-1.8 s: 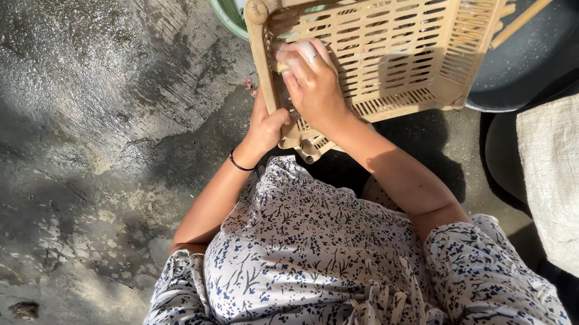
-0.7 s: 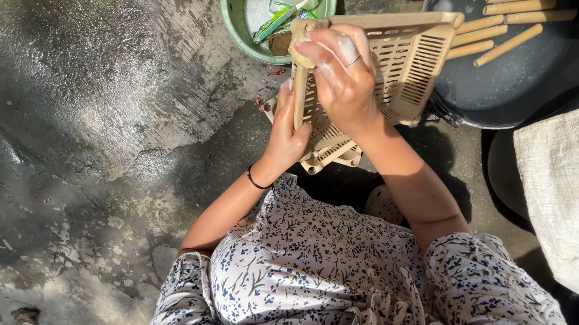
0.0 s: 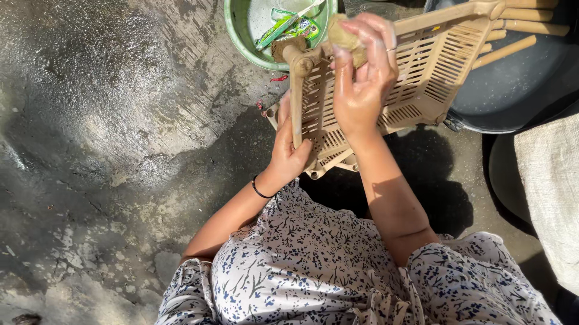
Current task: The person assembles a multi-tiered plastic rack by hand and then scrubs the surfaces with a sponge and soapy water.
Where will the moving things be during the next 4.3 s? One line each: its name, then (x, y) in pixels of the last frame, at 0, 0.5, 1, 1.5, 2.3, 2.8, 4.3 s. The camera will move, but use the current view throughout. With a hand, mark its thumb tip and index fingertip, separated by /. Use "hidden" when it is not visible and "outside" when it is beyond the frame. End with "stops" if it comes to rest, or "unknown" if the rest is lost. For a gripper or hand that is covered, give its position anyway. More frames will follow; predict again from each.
beige slotted plastic rack tray: (389, 77) (375, 73) (359, 71) (371, 68) (346, 63) (345, 62) (358, 63)
soapy yellow sponge: (346, 38) (327, 54) (359, 41) (400, 39) (317, 67) (369, 32) (283, 90)
left hand: (305, 140)/(304, 101) (305, 141)/(306, 101) (295, 137)/(279, 94) (295, 138)/(278, 96) (271, 129)/(258, 98) (266, 128)/(260, 106) (286, 131)/(276, 86)
right hand: (340, 54)/(342, 35) (327, 55)/(329, 41) (346, 53)/(354, 35) (377, 47)/(396, 33) (321, 69)/(327, 56) (365, 39)/(374, 18) (285, 96)/(279, 80)

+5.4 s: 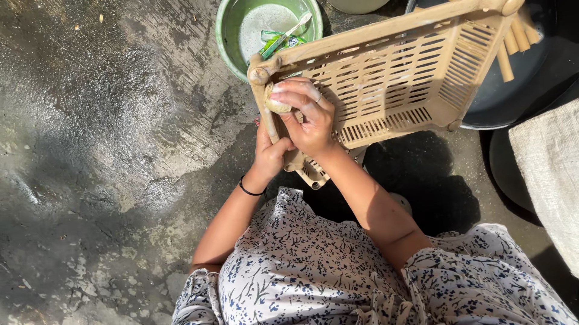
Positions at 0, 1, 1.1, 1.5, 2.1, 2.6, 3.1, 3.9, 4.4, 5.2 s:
beige slotted plastic rack tray: (380, 77) (308, 49) (316, 54) (308, 52) (319, 57) (307, 58) (317, 81) (317, 93) (316, 98) (343, 102)
soapy yellow sponge: (278, 98) (263, 131) (264, 119) (266, 121) (259, 113) (278, 133) (327, 90) (321, 91) (349, 69) (410, 113)
left hand: (290, 142)/(285, 104) (237, 128)/(238, 104) (242, 133)/(236, 106) (235, 135)/(228, 109) (223, 117)/(249, 90) (220, 112)/(239, 85) (329, 160)/(308, 106) (283, 130)/(264, 126) (283, 132)/(264, 134) (294, 151)/(264, 142)
right hand: (276, 105)/(277, 97) (267, 136)/(259, 127) (270, 129)/(262, 118) (269, 133)/(266, 117) (262, 123)/(260, 111) (270, 153)/(269, 125) (323, 86)/(333, 75) (309, 95)/(312, 91) (331, 72)/(339, 69) (385, 106)/(399, 103)

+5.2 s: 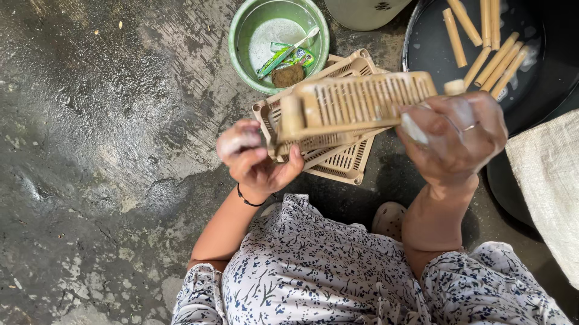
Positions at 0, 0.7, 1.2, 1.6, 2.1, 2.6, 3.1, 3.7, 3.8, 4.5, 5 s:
beige slotted plastic rack tray: (353, 110) (295, 91) (298, 75) (300, 73) (311, 80) (360, 76) (345, 80) (337, 91) (337, 86) (339, 92) (336, 91)
soapy yellow sponge: (418, 122) (333, 140) (338, 135) (336, 135) (348, 99) (297, 141) (357, 101) (428, 59) (355, 95) (391, 70) (400, 63)
left hand: (304, 157)/(276, 147) (310, 146)/(282, 109) (319, 158)/(302, 120) (318, 156)/(300, 126) (297, 156)/(276, 124) (233, 132)/(253, 114) (242, 141)/(252, 115) (239, 141)/(244, 118) (240, 142)/(244, 117) (246, 140)/(247, 119) (226, 135)/(240, 114)
right hand: (393, 115)/(407, 113) (321, 150)/(329, 121) (326, 129)/(340, 120) (316, 132)/(332, 125) (344, 106)/(359, 90) (294, 147)/(301, 138) (339, 103)/(353, 98) (409, 59)/(424, 51) (343, 95)/(357, 89) (379, 67)/(392, 57) (393, 62)/(402, 53)

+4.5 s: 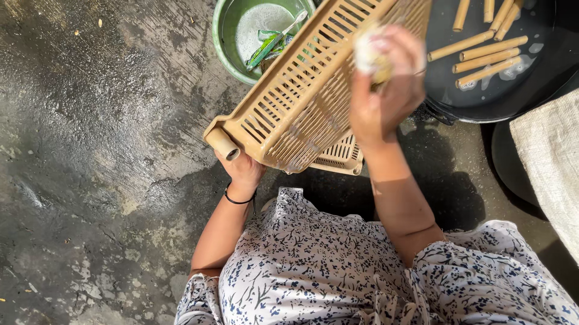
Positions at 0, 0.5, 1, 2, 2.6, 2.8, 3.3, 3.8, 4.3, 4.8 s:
beige slotted plastic rack tray: (326, 81) (323, 80) (307, 65) (284, 58) (280, 57) (281, 53) (295, 49) (304, 57) (302, 62) (272, 70)
soapy yellow sponge: (373, 54) (383, 45) (254, 156) (283, 126) (282, 138) (279, 144) (285, 147) (374, 64) (360, 93) (300, 125)
left hand: (233, 139)/(233, 117) (212, 136)/(226, 113) (205, 132)/(212, 114) (186, 128)/(200, 102) (183, 124)/(205, 97) (186, 121)/(210, 98) (203, 112)/(227, 92) (208, 104)/(235, 88) (269, 137)/(266, 101) (283, 130)/(286, 125)
right hand: (360, 52)/(372, 41) (375, 45)/(384, 35) (264, 156)/(262, 150) (292, 129)/(287, 123) (285, 137)/(283, 130) (281, 146)/(282, 139) (287, 155)/(289, 151) (356, 70)/(375, 64) (346, 98)/(365, 92) (303, 131)/(302, 116)

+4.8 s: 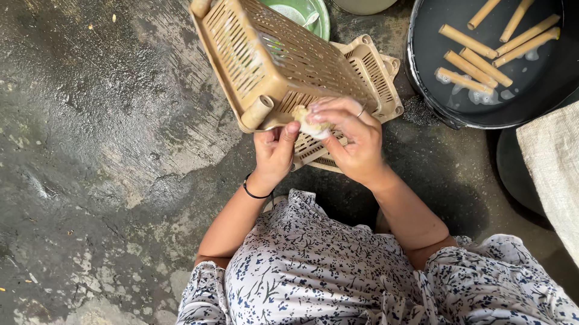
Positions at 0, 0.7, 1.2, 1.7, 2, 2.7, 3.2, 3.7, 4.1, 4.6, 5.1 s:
beige slotted plastic rack tray: (285, 68) (293, 72) (287, 71) (288, 70) (298, 92) (295, 82) (264, 93) (267, 93) (268, 93) (290, 66) (279, 49)
soapy yellow sponge: (312, 122) (307, 120) (303, 125) (301, 130) (336, 113) (319, 114) (340, 117) (348, 120) (377, 104) (450, 54) (451, 48)
left hand: (293, 128)/(296, 123) (303, 133)/(296, 113) (315, 145)/(303, 126) (315, 149)/(311, 134) (317, 126)/(304, 110) (328, 127)/(323, 102) (336, 131)/(330, 120) (332, 127)/(333, 110) (336, 128)/(339, 114) (350, 158)/(353, 148) (281, 113)/(290, 93)
right hand: (314, 128)/(315, 113) (310, 117)/(318, 110) (313, 123)/(319, 118) (308, 136)/(308, 129) (336, 128)/(344, 108) (323, 119)/(318, 113) (330, 114)/(334, 111) (345, 121)/(350, 107) (368, 108)/(384, 95) (413, 66)/(450, 50) (432, 52)/(465, 33)

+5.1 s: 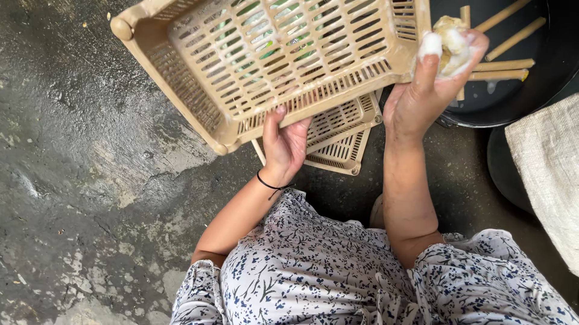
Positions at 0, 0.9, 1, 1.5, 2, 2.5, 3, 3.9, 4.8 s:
beige slotted plastic rack tray: (276, 45) (247, 61) (251, 57) (337, 63) (342, 67) (329, 55) (282, 46) (389, 79) (345, 78)
soapy yellow sponge: (450, 47) (350, 80) (343, 80) (311, 112) (348, 147) (307, 107) (334, 86) (316, 90) (369, 43)
left hand: (278, 110)/(287, 90) (273, 116)/(280, 112) (275, 115)/(283, 114) (314, 129)/(319, 128) (293, 132)/(294, 131) (288, 123)/(286, 132) (260, 113)/(263, 110) (333, 123)/(336, 120) (316, 128)/(313, 132)
right hand: (430, 50)/(464, 31) (346, 78)/(343, 65) (341, 87)/(335, 70) (325, 124)/(309, 111) (350, 150)/(336, 142) (318, 110)/(307, 104) (353, 92)/(338, 81) (316, 98)/(316, 82) (365, 62)/(371, 47)

